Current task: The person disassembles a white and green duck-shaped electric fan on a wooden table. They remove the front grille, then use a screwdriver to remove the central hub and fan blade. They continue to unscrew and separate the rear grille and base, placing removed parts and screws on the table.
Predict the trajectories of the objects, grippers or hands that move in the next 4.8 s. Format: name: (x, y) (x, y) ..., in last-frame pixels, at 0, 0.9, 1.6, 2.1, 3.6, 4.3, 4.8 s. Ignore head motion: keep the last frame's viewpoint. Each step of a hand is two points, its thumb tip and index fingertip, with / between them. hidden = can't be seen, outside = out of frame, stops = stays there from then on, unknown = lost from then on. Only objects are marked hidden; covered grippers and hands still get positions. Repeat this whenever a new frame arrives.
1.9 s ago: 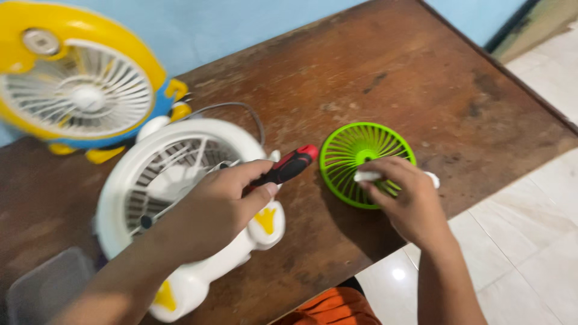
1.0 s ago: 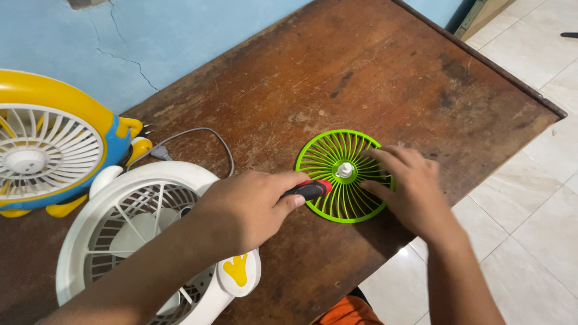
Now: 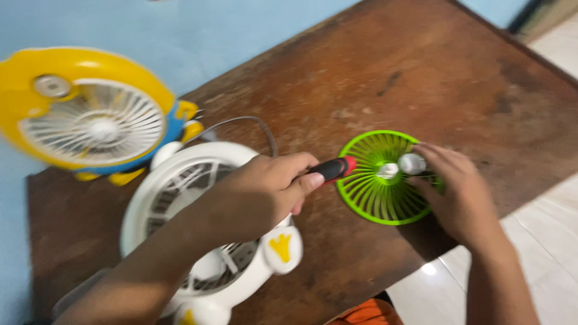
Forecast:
red and black screwdriver: (329, 170) (113, 277) (68, 259) (101, 321) (144, 295) (165, 321) (167, 321)
white duck-shaped fan: (208, 221) (220, 232) (177, 195) (184, 218) (209, 224) (215, 224) (215, 229)
left hand: (316, 177)/(314, 188) (132, 276)/(133, 268) (107, 263)/(74, 229) (125, 299)/(87, 274) (158, 292)/(129, 271) outside/(183, 292) outside/(187, 297)
right hand: (413, 182)/(418, 148) (267, 178)/(270, 168) (247, 201)/(234, 153) (266, 216)/(250, 198) (269, 200)/(262, 188) (260, 313)/(255, 292) (258, 311)/(252, 295)

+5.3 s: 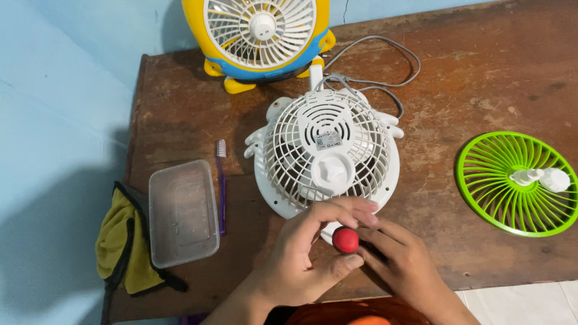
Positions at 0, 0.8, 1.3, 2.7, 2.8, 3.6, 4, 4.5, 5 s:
red and black screwdriver: (345, 239) (357, 251) (338, 240) (343, 235) (342, 232) (349, 236) (355, 234) (357, 228) (317, 203)
white duck-shaped fan: (327, 157) (328, 159) (328, 158) (326, 157) (327, 160) (326, 161) (329, 157) (330, 156) (306, 144)
left hand: (355, 262)/(348, 229) (371, 270)/(375, 235) (371, 266)/(340, 221) (360, 248)/(357, 214) (346, 248)/(355, 215) (366, 257)/(358, 218) (367, 249)/(373, 220) (359, 247)/(376, 215) (329, 219)/(340, 195)
right hand: (358, 250)/(358, 231) (361, 252)/(362, 228) (340, 252)/(345, 224) (346, 241)/(348, 219) (346, 244)/(344, 222) (352, 237)/(346, 217) (347, 241)/(348, 220) (355, 236)/(349, 225) (333, 215)/(325, 202)

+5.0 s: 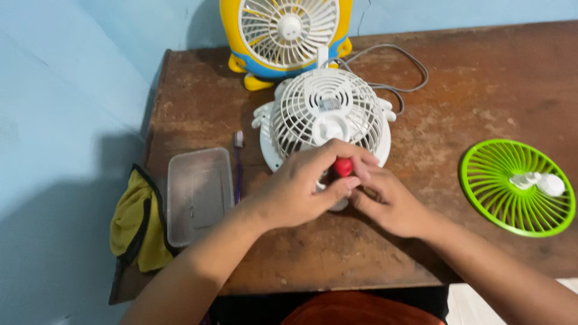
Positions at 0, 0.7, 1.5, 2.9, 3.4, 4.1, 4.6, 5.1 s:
red and black screwdriver: (342, 169) (337, 166) (327, 170) (326, 162) (294, 154) (317, 166) (316, 164) (313, 155)
white duck-shaped fan: (325, 126) (326, 119) (326, 120) (325, 122) (325, 124) (327, 117) (329, 115) (332, 112)
left hand: (352, 185)/(364, 161) (352, 184)/(348, 154) (347, 184)/(344, 169) (350, 177)/(329, 151) (325, 168)/(299, 137) (327, 169)/(317, 161) (332, 166)/(317, 163) (332, 155)/(316, 156)
right hand: (346, 193)/(338, 181) (345, 194)/(348, 178) (357, 192)/(365, 179) (338, 208)/(348, 193) (337, 206)/(340, 192) (344, 203)/(351, 183) (349, 202)/(356, 185) (356, 198)/(358, 185)

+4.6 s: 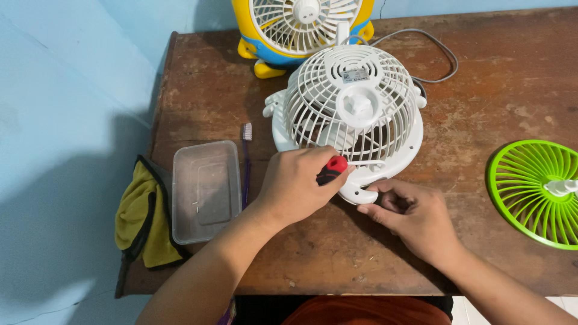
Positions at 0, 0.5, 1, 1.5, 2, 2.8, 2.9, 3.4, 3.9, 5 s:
red and black screwdriver: (331, 170) (328, 160) (331, 167) (328, 168) (319, 163) (283, 174) (284, 180) (243, 103) (470, 7) (470, 31)
white duck-shaped fan: (347, 114) (351, 110) (350, 111) (352, 114) (357, 116) (360, 132) (361, 132) (357, 132) (361, 138) (365, 140)
left hand: (349, 173)/(332, 168) (350, 161)/(331, 161) (354, 168)/(335, 168) (353, 170)/(333, 167) (350, 166)/(331, 165) (311, 183)/(303, 180) (309, 189)/(302, 186) (242, 81)/(259, 64) (491, 1)/outside (472, 7)/outside
right hand: (366, 211)/(374, 192) (374, 205)/(376, 190) (374, 205)/(374, 194) (439, 148)/(412, 145) (426, 153)/(402, 141) (459, 114)/(409, 117) (462, 116)/(413, 116) (461, 117)/(410, 118) (465, 119)/(412, 122) (467, 121)/(411, 121)

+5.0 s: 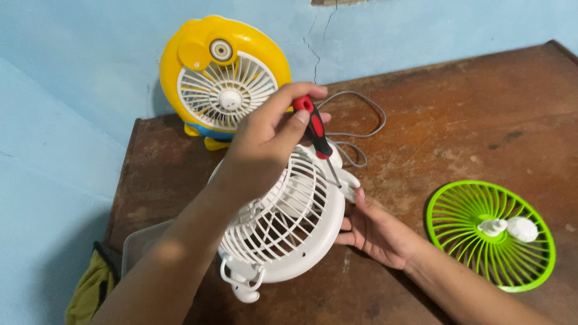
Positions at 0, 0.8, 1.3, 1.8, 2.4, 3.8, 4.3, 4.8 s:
red and black screwdriver: (315, 131) (309, 149) (307, 153) (312, 158) (306, 155) (307, 127) (189, 242) (217, 307)
white duck-shaped fan: (280, 212) (276, 211) (274, 211) (268, 211) (274, 210) (280, 208) (283, 203) (283, 208)
left hand: (307, 116)/(320, 100) (317, 132)/(324, 118) (320, 136)/(316, 121) (314, 143)/(321, 125) (321, 145)/(318, 124) (308, 104)/(313, 87) (224, 244)/(216, 218) (235, 309)/(231, 291)
right hand: (360, 187)/(324, 185) (352, 192)/(321, 190) (354, 193)/(322, 190) (330, 223)/(315, 202) (331, 219)/(320, 196) (340, 217)/(323, 198) (347, 215)/(328, 196) (355, 207)/(337, 201)

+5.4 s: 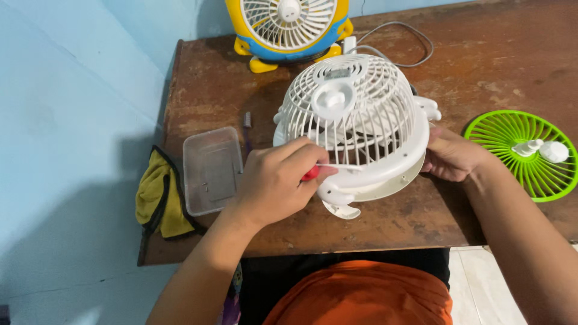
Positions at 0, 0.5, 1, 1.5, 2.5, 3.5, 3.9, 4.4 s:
red and black screwdriver: (309, 172) (357, 149) (393, 154) (421, 166) (298, 83) (308, 83) (328, 96) (319, 98)
white duck-shaped fan: (352, 126) (382, 110) (393, 101) (397, 110) (399, 128) (394, 125) stops
left hand: (336, 172)/(321, 164) (388, 145)/(372, 141) (420, 146)/(405, 140) (445, 162)/(428, 153) (304, 72)/(308, 62) (325, 85)/(325, 83) (324, 85)/(339, 82) (313, 91)/(321, 72)
right hand: (424, 128)/(403, 134) (452, 103)/(456, 96) (454, 167)/(473, 133) (444, 169)/(472, 131) (457, 180)/(471, 138) (450, 177)/(466, 140) (454, 183)/(467, 135) (435, 197)/(468, 134)

